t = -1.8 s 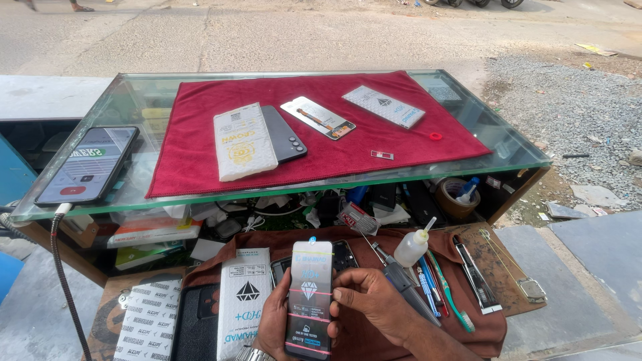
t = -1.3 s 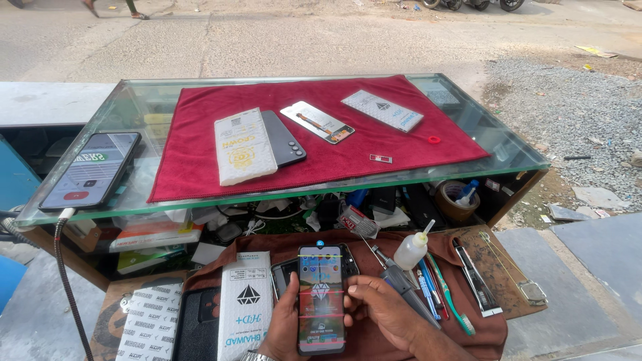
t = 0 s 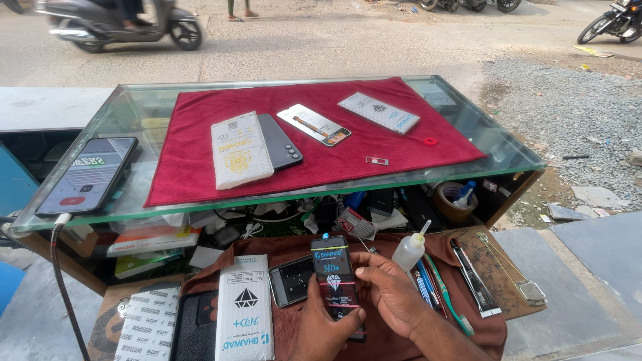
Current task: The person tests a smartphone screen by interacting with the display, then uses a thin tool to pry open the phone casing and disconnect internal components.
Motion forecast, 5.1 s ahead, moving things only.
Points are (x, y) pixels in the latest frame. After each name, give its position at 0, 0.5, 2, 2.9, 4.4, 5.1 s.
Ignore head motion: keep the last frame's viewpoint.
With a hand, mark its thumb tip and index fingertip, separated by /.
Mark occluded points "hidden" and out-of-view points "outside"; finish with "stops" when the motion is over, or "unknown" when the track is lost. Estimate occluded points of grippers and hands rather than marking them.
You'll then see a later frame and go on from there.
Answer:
smartphone with its back removed: (337, 287) (335, 288) (310, 288) stops
red rubber band: (341, 306) (338, 307) (312, 301) (310, 302) (320, 314) (319, 325)
red rubber band: (336, 283) (335, 284) (311, 266) (311, 267) stops
yellow rubber band: (329, 249) (331, 248) hidden hidden (309, 263) (312, 264)
left hand: (361, 312)/(322, 271) (356, 314)/(329, 266) (293, 280)/(329, 278) (297, 277)/(332, 281) (290, 274)/(336, 281) (300, 278)/(335, 286)
right hand: (358, 269)/(343, 260) (354, 284)/(345, 263) (322, 327)/(317, 320) (318, 331)/(319, 329) (319, 350)/(338, 327) (344, 312)/(336, 303)

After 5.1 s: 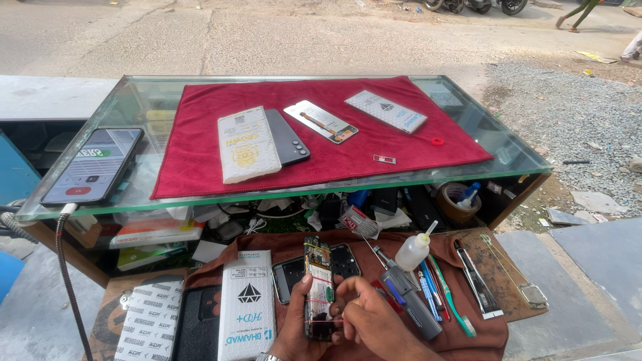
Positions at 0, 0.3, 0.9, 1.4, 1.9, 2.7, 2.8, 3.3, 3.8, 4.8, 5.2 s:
smartphone with its back removed: (318, 288) (308, 287) (320, 294) (321, 294) (322, 295) (319, 295) (319, 295) (315, 297) (319, 296) (319, 297) (304, 293)
silver phone battery: (319, 291) (309, 290) (322, 285) (323, 281) (323, 281) (321, 295) (321, 298) (316, 302) (320, 296) (320, 302) (304, 297)
red rubber band: (323, 321) (328, 336) hidden hidden hidden hidden hidden (332, 300) (332, 305) (332, 314) (334, 334)
red rubber band: (318, 268) (307, 266) (324, 273) (324, 272) (326, 273) (322, 273) (321, 274) (318, 275) (320, 276) (323, 289) (305, 284)
yellow rubber band: (318, 261) (307, 257) (325, 254) (325, 254) (327, 255) (322, 259) (321, 260) (318, 262) (320, 260) (322, 255) (304, 249)
left hand: (306, 274)/(340, 283) (289, 273)/(331, 279) (304, 279)/(336, 286) (307, 280)/(339, 290) (308, 279)/(341, 293) (311, 280)/(336, 294) (308, 280)/(334, 293) (299, 277)/(339, 291) (308, 283)/(336, 294) (309, 281)/(340, 291) (286, 273)/(324, 284)
right hand: (348, 309)/(340, 300) outside (320, 309)/(323, 308) (323, 306)/(328, 307) (320, 302)/(327, 305) (333, 351)/(309, 347) outside/(312, 360) (345, 320)/(351, 303) (311, 320)/(343, 296) (352, 309)/(339, 317) (341, 339)/(356, 335)

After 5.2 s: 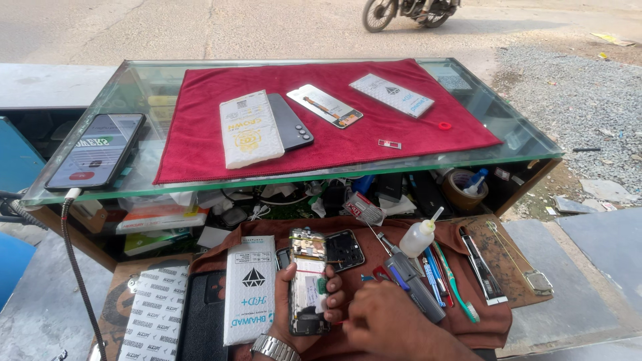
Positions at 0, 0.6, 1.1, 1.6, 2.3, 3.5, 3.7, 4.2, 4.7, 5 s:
smartphone with its back removed: (308, 282) (323, 291) (329, 292) (332, 297) (329, 289) (301, 282) (311, 289) (321, 297) stops
silver phone battery: (308, 286) (321, 298) (329, 296) (330, 290) (331, 282) (302, 286) (311, 294) (321, 301) (324, 297) (325, 295)
red rubber band: (309, 273) (324, 282) (331, 286) (331, 287) (331, 287) (346, 315) hidden hidden hidden hidden
yellow rubber band: (308, 239) (332, 248) (340, 252) (341, 251) (341, 250) (301, 238) (316, 244) (330, 252) stops
left hand: (290, 262)/(328, 273) (309, 268)/(342, 284) (328, 297)/(345, 296) (335, 313)/(345, 276) (329, 298)/(347, 281) (278, 278)/(327, 262) (299, 285)/(339, 273) (314, 293)/(345, 289) (321, 294)/(343, 289) (321, 296)/(343, 290)
right hand: (345, 328)/(360, 324) (334, 289)/(335, 282) (344, 295)/(347, 292) (367, 286)/(336, 262) (354, 313)/(339, 307) (346, 287)/(328, 294) (347, 284)/(348, 288) (342, 257)/(344, 253) stops

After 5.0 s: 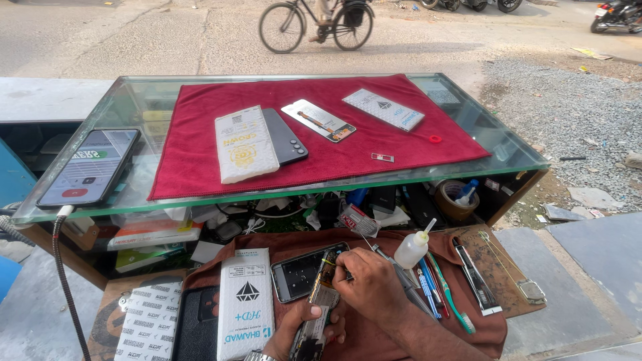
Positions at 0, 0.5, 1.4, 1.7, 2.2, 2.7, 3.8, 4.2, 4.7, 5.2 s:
smartphone with its back removed: (320, 304) (318, 305) (321, 305) (321, 306) (293, 293) (317, 303) (316, 303) (313, 299) stops
silver phone battery: (321, 306) (320, 305) (320, 309) (320, 310) (296, 297) (316, 308) stops
yellow rubber band: (330, 263) (328, 263) (348, 266) (357, 262) (338, 309) hidden hidden hidden hidden hidden
left hand: (317, 307)/(339, 300) (319, 301)/(339, 288) (315, 308)/(341, 292) (315, 303)/(344, 291) (275, 289)/(310, 266) (303, 297)/(341, 298) (307, 294)/(340, 289) (301, 289)/(334, 289) (299, 287)/(332, 289) (294, 287)/(327, 285)
right hand: (341, 268)/(343, 266) (338, 283)/(334, 289) (357, 269)/(356, 274) (372, 255)/(357, 263) (337, 333)/(331, 302) (350, 284)/(350, 283) (337, 289)/(336, 283) (334, 296)/(346, 295) (335, 309)/(337, 319) (340, 293)/(343, 296)

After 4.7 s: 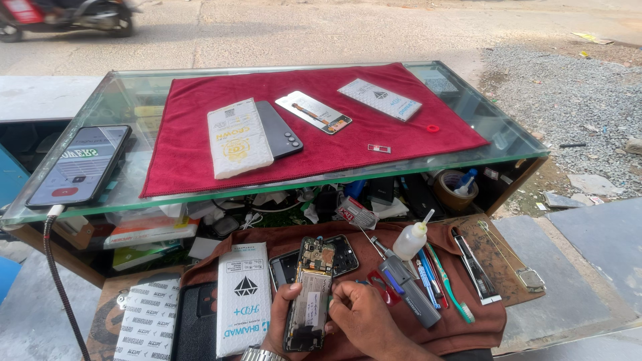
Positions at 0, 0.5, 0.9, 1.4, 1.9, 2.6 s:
silver phone battery: (310, 299) (313, 300) (337, 275) (407, 129) (413, 136) (413, 136)
left hand: (295, 283)/(329, 284) (290, 283)/(324, 280) (280, 277)/(320, 271) (284, 269)/(324, 266) (292, 268)/(332, 277) (296, 272)/(334, 284)
right hand: (331, 303)/(333, 314) (337, 288)/(340, 290) (352, 265)/(336, 270) (409, 131)/(414, 130) (326, 270)/(331, 267) (319, 275)/(321, 273)

